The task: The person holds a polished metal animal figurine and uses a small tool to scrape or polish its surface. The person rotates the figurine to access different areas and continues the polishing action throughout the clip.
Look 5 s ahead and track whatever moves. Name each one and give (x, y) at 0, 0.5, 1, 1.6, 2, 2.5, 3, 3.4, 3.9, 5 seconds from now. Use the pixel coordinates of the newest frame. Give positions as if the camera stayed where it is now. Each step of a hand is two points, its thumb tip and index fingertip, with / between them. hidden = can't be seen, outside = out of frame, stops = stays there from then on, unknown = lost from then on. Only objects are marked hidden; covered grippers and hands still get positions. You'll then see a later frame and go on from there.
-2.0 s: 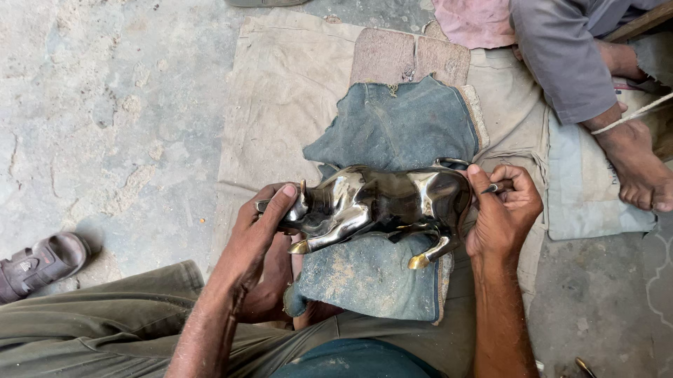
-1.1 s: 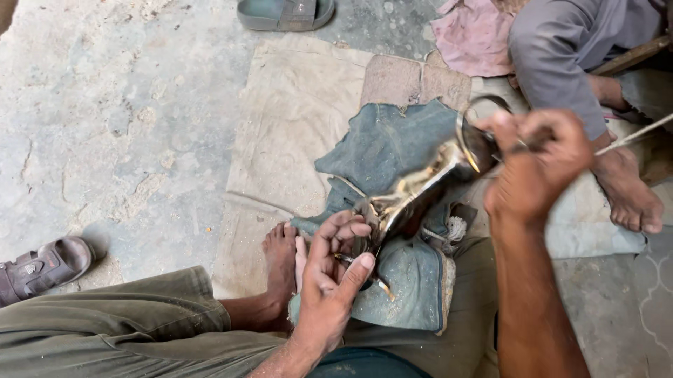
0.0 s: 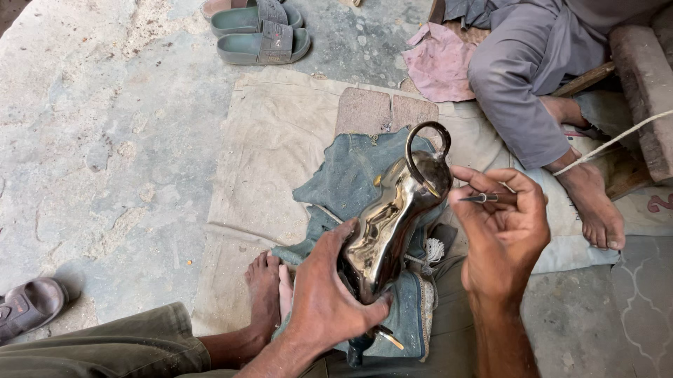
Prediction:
polished metal bull figurine: (391, 224) (386, 246) (345, 273) (350, 269) (355, 251) (380, 227) (381, 222) (389, 218) (393, 212) (392, 209)
small pointed scraping tool: (496, 197) (524, 236) (454, 224) (491, 227) (513, 263) (547, 317) (491, 287) (497, 278) (493, 269) (503, 275)
left hand: (384, 301)/(348, 223) (365, 316)/(365, 234) (296, 307)/(347, 247) (270, 303)/(235, 226) (302, 218)/(283, 202) (357, 153)/(344, 148) (353, 151)/(345, 153) (364, 149)/(353, 146) (369, 144)/(353, 141) (369, 144)/(354, 141)
right hand: (453, 195)/(492, 168) (510, 231)/(520, 221) (426, 225)/(435, 212) (472, 217)/(481, 208) (486, 274)/(489, 265) (495, 313)/(519, 304) (454, 280)/(466, 265) (462, 269)/(474, 257) (466, 266)/(477, 253) (464, 271)/(482, 252)

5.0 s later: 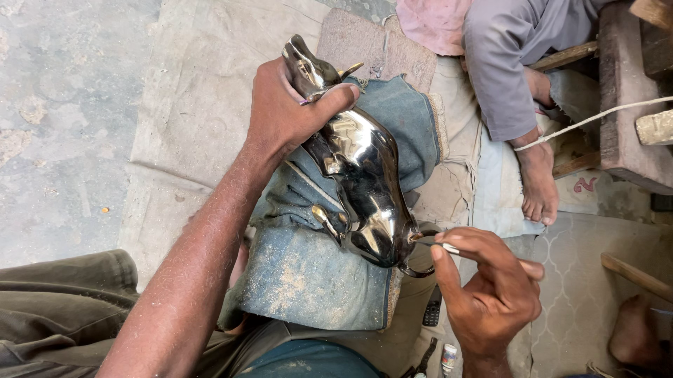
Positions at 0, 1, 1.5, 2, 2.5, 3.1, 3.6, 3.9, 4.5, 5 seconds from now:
polished metal bull figurine: (363, 171) (377, 167) (371, 168) (339, 193) (333, 262) (303, 268) (316, 289) (324, 282) (334, 281) (335, 283)
small pointed scraping tool: (473, 254) (474, 256) (475, 279) (481, 246) (423, 173) (448, 181) (398, 238) (380, 224) (384, 210) (393, 216)
left hand: (348, 92)/(328, 85) (365, 91)/(341, 85) (356, 93)/(338, 89) (295, 118)/(275, 114) (247, 310)/(253, 320) (306, 160)/(335, 175) (289, 209)/(291, 199) (276, 192)/(296, 193) (293, 189)/(318, 188) (294, 187)/(323, 188)
right hand: (433, 246)/(458, 231) (431, 243)/(443, 237) (437, 257)/(453, 253) (465, 246)/(488, 236) (385, 166)/(413, 166) (421, 202)/(451, 169) (366, 241)/(379, 221) (353, 227)/(359, 210) (348, 214)/(357, 196) (358, 219)/(366, 203)

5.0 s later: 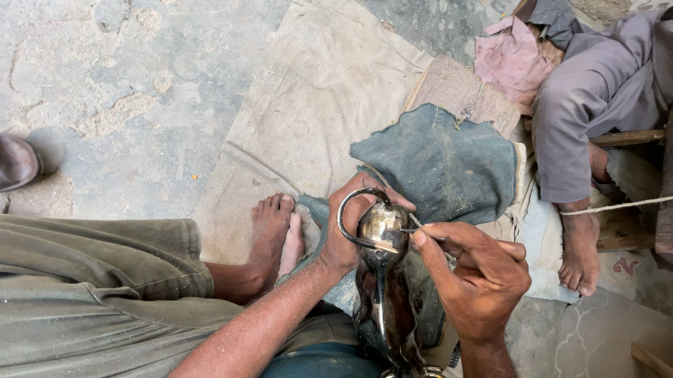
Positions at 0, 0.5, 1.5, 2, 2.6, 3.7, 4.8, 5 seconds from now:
small pointed scraping tool: (457, 240) (459, 257) (448, 273) (447, 234) (449, 233) (445, 269) (439, 280) (440, 286)
left hand: (369, 193)/(389, 202) (370, 191)/(390, 200) (367, 190)/(391, 200) (360, 195)/(376, 201) (359, 196)/(375, 201) (358, 196)/(376, 199) (363, 192)/(388, 200) (361, 236)/(360, 204)
right hand: (421, 236)/(434, 222) (421, 246)/(433, 240) (413, 261)/(426, 258) (419, 229)/(427, 216) (418, 228)/(426, 218) (409, 254)/(423, 252) (407, 267)/(418, 265) (424, 286)/(431, 280)

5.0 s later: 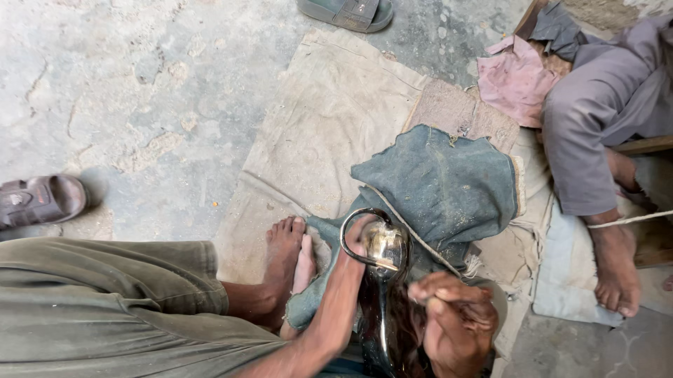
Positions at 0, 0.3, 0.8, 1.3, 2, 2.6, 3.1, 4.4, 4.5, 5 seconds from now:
polished metal bull figurine: (385, 305) (379, 290) (358, 262) (335, 273) (338, 264) (336, 261) (335, 258) (347, 260) stops
small pointed scraping tool: (450, 302) (442, 311) (496, 316) (469, 297) (466, 260) (461, 255) (456, 277) (465, 298) (466, 296) (457, 327)
left hand: (366, 252)/(367, 223) (404, 299)/(360, 235) (404, 268)/(397, 240) (355, 308)/(372, 259) (362, 290)/(376, 252) (361, 288)/(378, 249) (362, 286)/(373, 248) (373, 286)/(388, 254) (373, 286)/(387, 252) (374, 285)/(383, 248)
right hand: (434, 303)/(440, 296) (440, 323)/(437, 316) (474, 320)/(488, 310) (438, 292)/(456, 284) (437, 259)/(447, 253) (427, 252)/(439, 249) (422, 271)/(436, 268) (429, 291)/(445, 290) (429, 294)/(444, 292) (432, 308)/(444, 306)

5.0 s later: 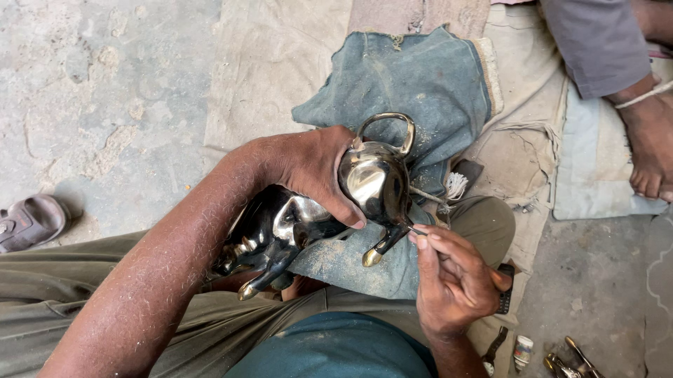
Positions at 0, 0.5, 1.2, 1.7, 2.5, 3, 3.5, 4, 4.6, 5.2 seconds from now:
polished metal bull figurine: (324, 210) (327, 208) (329, 205) (328, 229) (334, 234) (332, 234) (330, 235) (330, 235) (338, 235) (340, 237)
small pointed scraping tool: (454, 254) (457, 261) (443, 269) (465, 186) (467, 182) (467, 182) (469, 189) (476, 202) (468, 181) (469, 175)
left hand: (353, 231)/(364, 191) (355, 229)/(368, 187) (359, 229)/(381, 192) (354, 251)/(368, 201) (360, 259)/(378, 190) (357, 262)/(378, 190) (356, 261)/(373, 194) (356, 261)/(370, 194) (366, 258)/(382, 189) (370, 259)/(385, 191)
right hand: (426, 241)/(436, 235) (423, 241)/(436, 238) (413, 249)/(422, 250) (429, 186)/(447, 167) (422, 208)/(421, 191) (419, 210)/(418, 193) (419, 213)/(421, 201) (422, 215)/(427, 206) (422, 208)/(427, 190) (424, 210)/(426, 192)

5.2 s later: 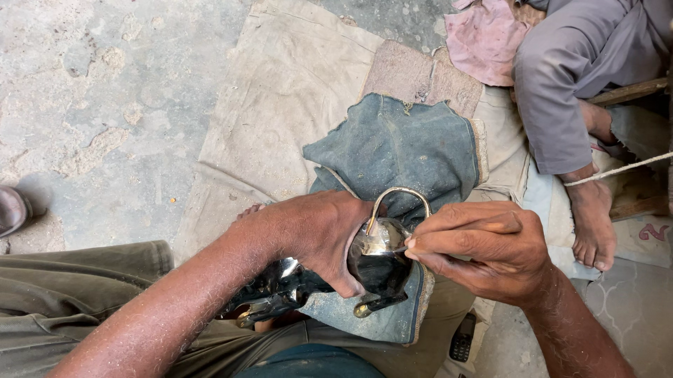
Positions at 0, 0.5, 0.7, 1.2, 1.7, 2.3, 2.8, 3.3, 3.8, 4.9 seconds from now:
polished metal bull figurine: (326, 273) (322, 270) (322, 270) (322, 266) (316, 260) (316, 258) (316, 258) (316, 254) (318, 253) (325, 248)
small pointed scraping tool: (457, 234) (456, 235) (457, 235) (467, 253) (452, 248) (454, 250) (451, 268) (447, 274) (445, 287) (451, 301)
left hand: (353, 299)/(372, 233) (349, 299)/(373, 232) (349, 299)/(373, 230) (350, 289)/(372, 237) (338, 281)/(359, 238) (341, 281)/(360, 236) (341, 280)/(356, 233) (345, 277)/(358, 239) (345, 275)/(359, 234) (352, 272)/(366, 233)
right hand: (414, 260)/(419, 244) (411, 259)/(416, 243) (413, 258)/(417, 243) (426, 254)/(442, 244) (408, 246)/(422, 239) (410, 247)/(426, 242) (409, 255)/(424, 253) (406, 259)/(423, 255) (403, 268)/(419, 269) (410, 285)/(423, 284)

